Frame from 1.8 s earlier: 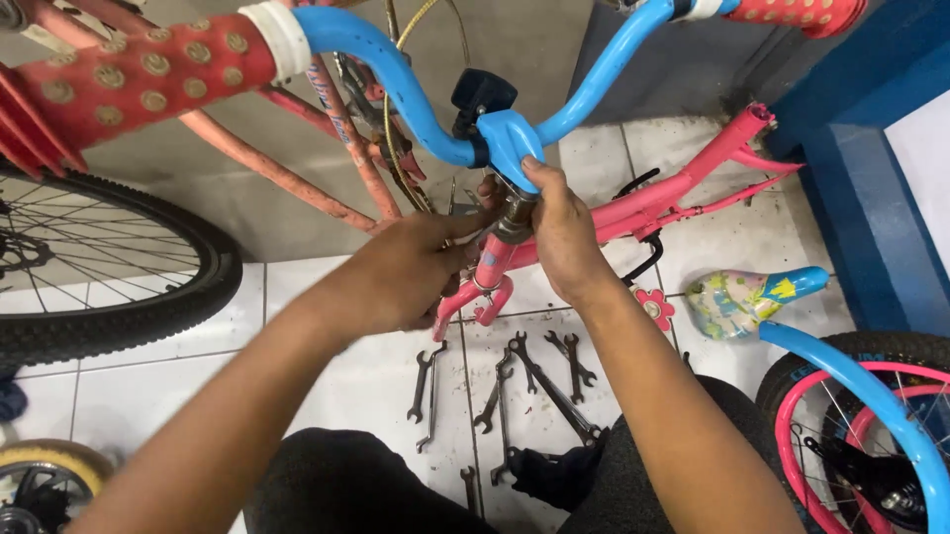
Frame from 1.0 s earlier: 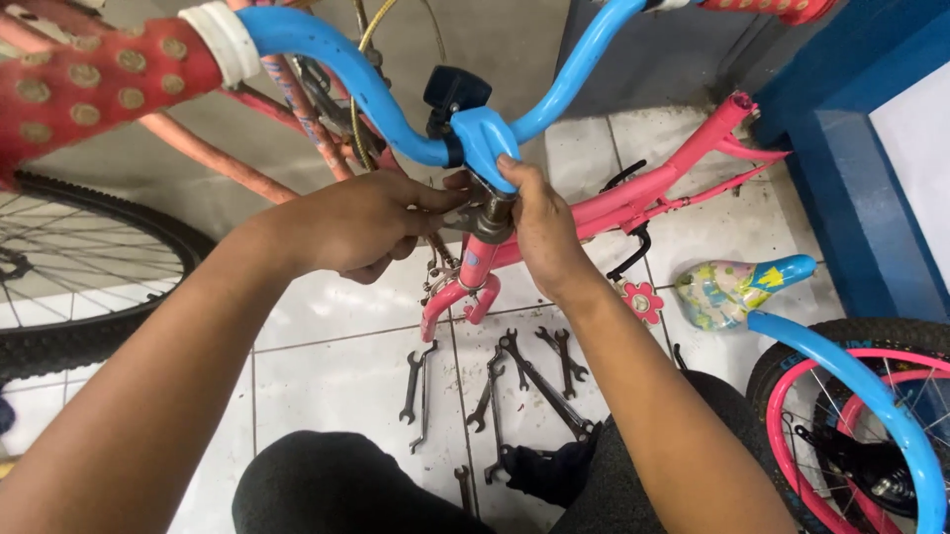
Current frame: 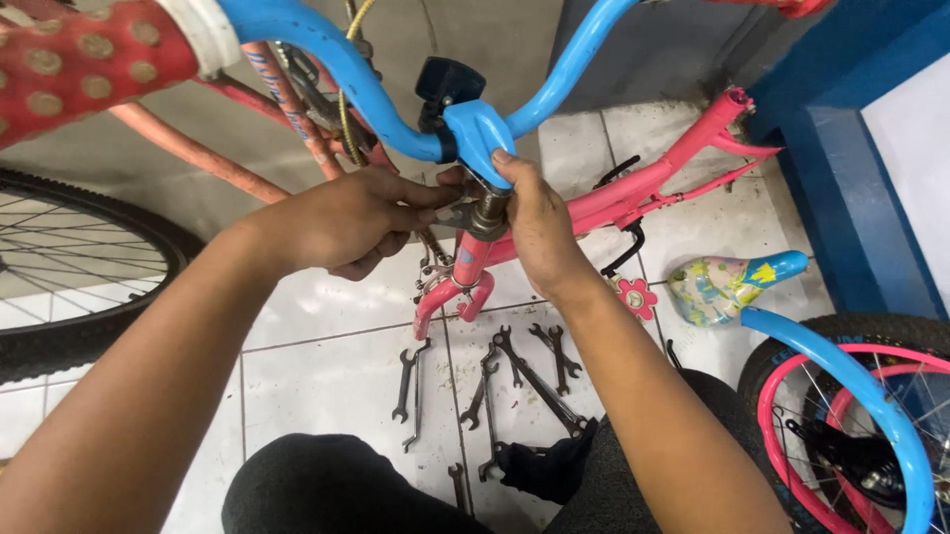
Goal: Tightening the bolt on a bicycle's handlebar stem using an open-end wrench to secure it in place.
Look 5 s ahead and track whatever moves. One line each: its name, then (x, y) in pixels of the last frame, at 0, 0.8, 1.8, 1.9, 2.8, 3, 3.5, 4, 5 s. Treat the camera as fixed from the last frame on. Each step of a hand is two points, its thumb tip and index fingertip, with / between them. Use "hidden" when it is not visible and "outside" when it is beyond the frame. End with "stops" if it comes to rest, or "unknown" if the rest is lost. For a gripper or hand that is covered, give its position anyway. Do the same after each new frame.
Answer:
silver open-end wrench: (442, 209) hidden (414, 282) (406, 281) (441, 300) (417, 296) (391, 281) (376, 289) (359, 246)
pink child's bicycle with blue handlebar: (482, 147) (483, 145) (483, 151) (486, 154) (485, 161) (478, 161) (480, 164) (488, 167) (506, 167)
left hand: (422, 218)/(450, 210) (425, 221)/(453, 213) (438, 236)/(446, 218) (436, 236)/(444, 217) (455, 250)/(457, 220) (441, 246)/(449, 217) (414, 240)/(439, 235) (434, 261)/(452, 248) (422, 242)/(428, 237)
right hand: (490, 155)/(462, 149) (489, 150)/(460, 149) (507, 164)/(453, 172) (510, 167)/(455, 168) (500, 171)/(453, 189) (459, 229)/(453, 191) (457, 224)/(459, 203) (457, 216)/(475, 214) (532, 220)/(510, 203)

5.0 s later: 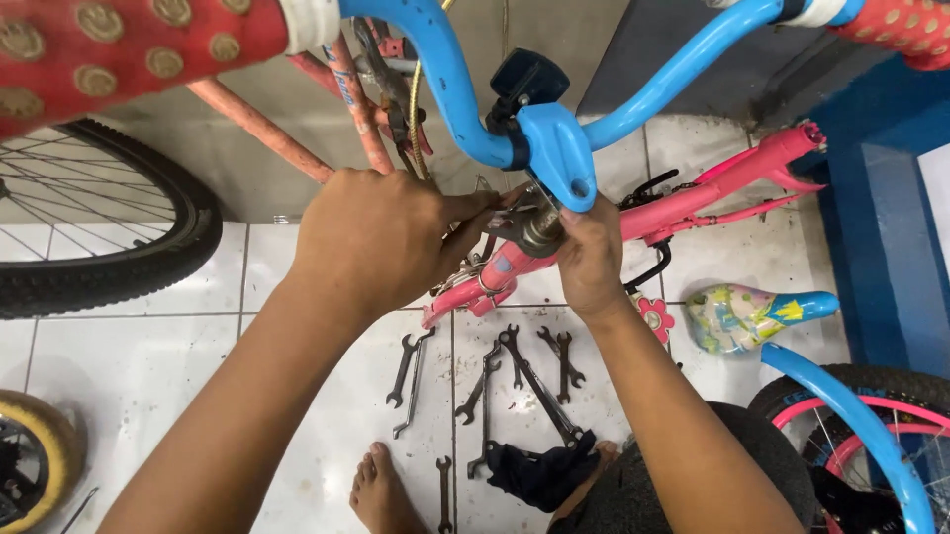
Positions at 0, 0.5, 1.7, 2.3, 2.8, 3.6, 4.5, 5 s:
silver open-end wrench: (393, 218) (409, 211) hidden (552, 308) (556, 310) (551, 308) (462, 249) (403, 210)
left hand: (464, 225)/(467, 219) (482, 220)/(474, 217) (499, 284)/(493, 205) (563, 291)/(526, 220) (554, 270)/(539, 209) (533, 243)/(516, 221) (463, 253)/(469, 242) (454, 217)/(496, 205)
right hand: (574, 218)/(553, 196) (563, 218)/(542, 195) (554, 204)/(514, 176) (566, 202)/(520, 171) (602, 174)/(529, 164) stops

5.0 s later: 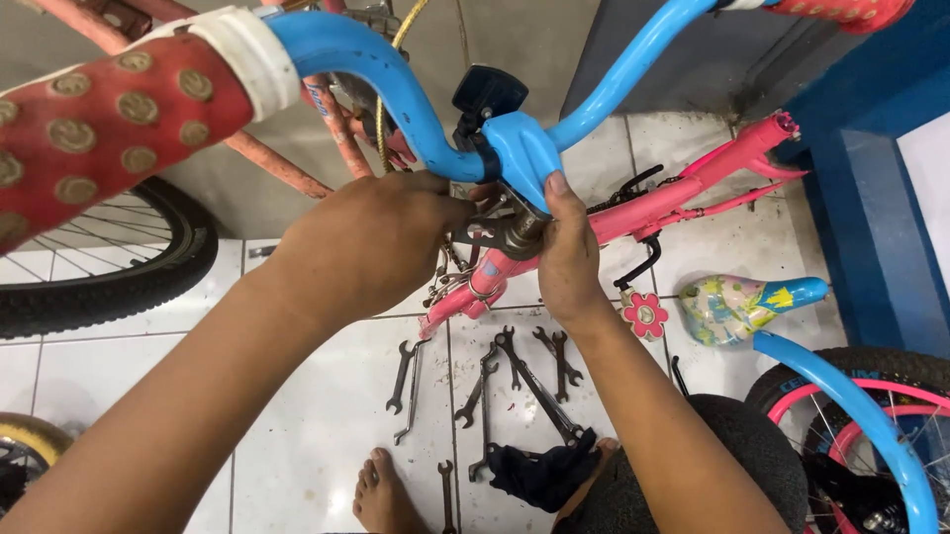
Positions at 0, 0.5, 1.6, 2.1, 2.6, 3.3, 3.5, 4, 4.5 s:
silver open-end wrench: (371, 230) (374, 223) hidden (409, 308) (413, 306) (401, 291) (396, 281) (389, 277) (394, 271)
left hand: (422, 233)/(465, 217) (421, 234)/(455, 218) (453, 265)/(466, 266) (463, 273)/(457, 246) (460, 271)/(457, 244) (439, 265)/(453, 255) (449, 259)/(453, 264) (462, 251)/(454, 254) (463, 243)/(450, 252)
right hand: (563, 178)/(492, 171) (556, 180)/(510, 169) (540, 187)/(511, 214) (542, 188)/(487, 198) (553, 188)/(493, 188) (481, 226)/(491, 207) (482, 224)/(492, 209) (489, 225)/(495, 203) (560, 194)/(505, 192)

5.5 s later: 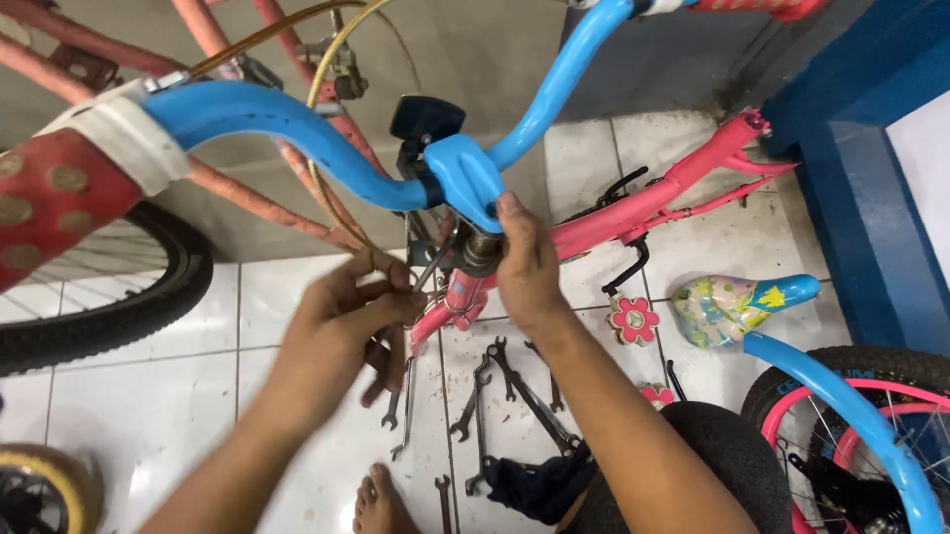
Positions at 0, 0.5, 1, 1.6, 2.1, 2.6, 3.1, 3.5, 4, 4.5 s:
silver open-end wrench: (416, 288) (485, 310) (492, 305) (489, 333) (497, 326) (502, 327) (503, 326) (505, 326) (496, 328) (492, 343)
left hand: (406, 305)/(403, 294) (513, 296)/(504, 285) (529, 284)/(509, 270) (443, 332)/(454, 301) (525, 387)/(534, 370) (543, 412)/(534, 372) (546, 411)/(533, 377) (550, 413)/(535, 375) (540, 419)/(526, 376) (490, 330)/(493, 304)
right hand: (512, 198)/(456, 206) (520, 188)/(464, 200) (497, 173)/(457, 198) (519, 171)/(454, 191) (522, 156)/(464, 178) (524, 162)/(461, 184) (520, 168)/(459, 194) (516, 166)/(458, 192) (516, 166)/(457, 189) (516, 175)/(455, 204)

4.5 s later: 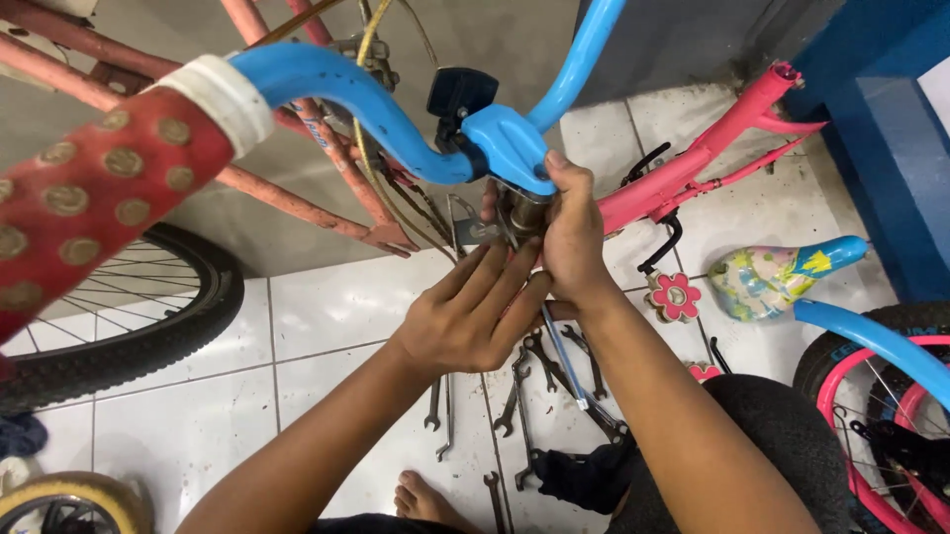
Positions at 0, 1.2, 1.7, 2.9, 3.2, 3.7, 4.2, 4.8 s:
silver open-end wrench: (545, 314) (368, 184) (367, 184) (362, 193) (366, 250) (385, 256) (416, 272) (426, 279)
left hand: (543, 300)/(540, 276) (374, 173)/(395, 179) (371, 173)/(393, 177) (354, 180)/(387, 195) (297, 258)/(401, 246) (350, 298)/(368, 250) (409, 279)/(411, 253) (427, 284)/(417, 263)
right hand: (555, 141)/(491, 181) (556, 149)/(487, 162) (574, 132)/(485, 159) (474, 223)/(485, 198) (471, 215)/(482, 191) (481, 215)/(485, 191) stops

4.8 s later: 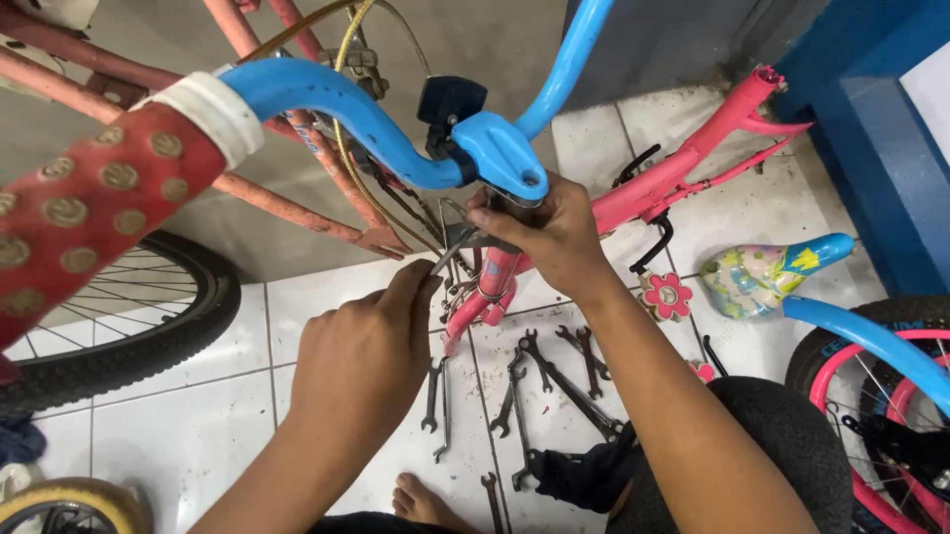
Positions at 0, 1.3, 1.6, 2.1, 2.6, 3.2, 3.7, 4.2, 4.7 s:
silver open-end wrench: (422, 285) (543, 310) (554, 301) (556, 299) (544, 303) (510, 294) (411, 282) (404, 246) (393, 245)
left hand: (422, 289)/(413, 268) (591, 349)/(526, 264) (590, 345)/(532, 248) (555, 288)/(503, 245) (531, 274)/(552, 290) (514, 287)/(525, 272) (398, 308)/(410, 282) (396, 257)/(399, 262) (386, 262)/(397, 260)
right hand: (482, 220)/(483, 194) (539, 162)/(482, 181) (535, 155)/(476, 181) (544, 151)/(487, 176) (541, 157)/(489, 179) (526, 173)/(508, 199) (532, 166)/(470, 181) (526, 172)/(472, 178) (528, 175)/(518, 204)

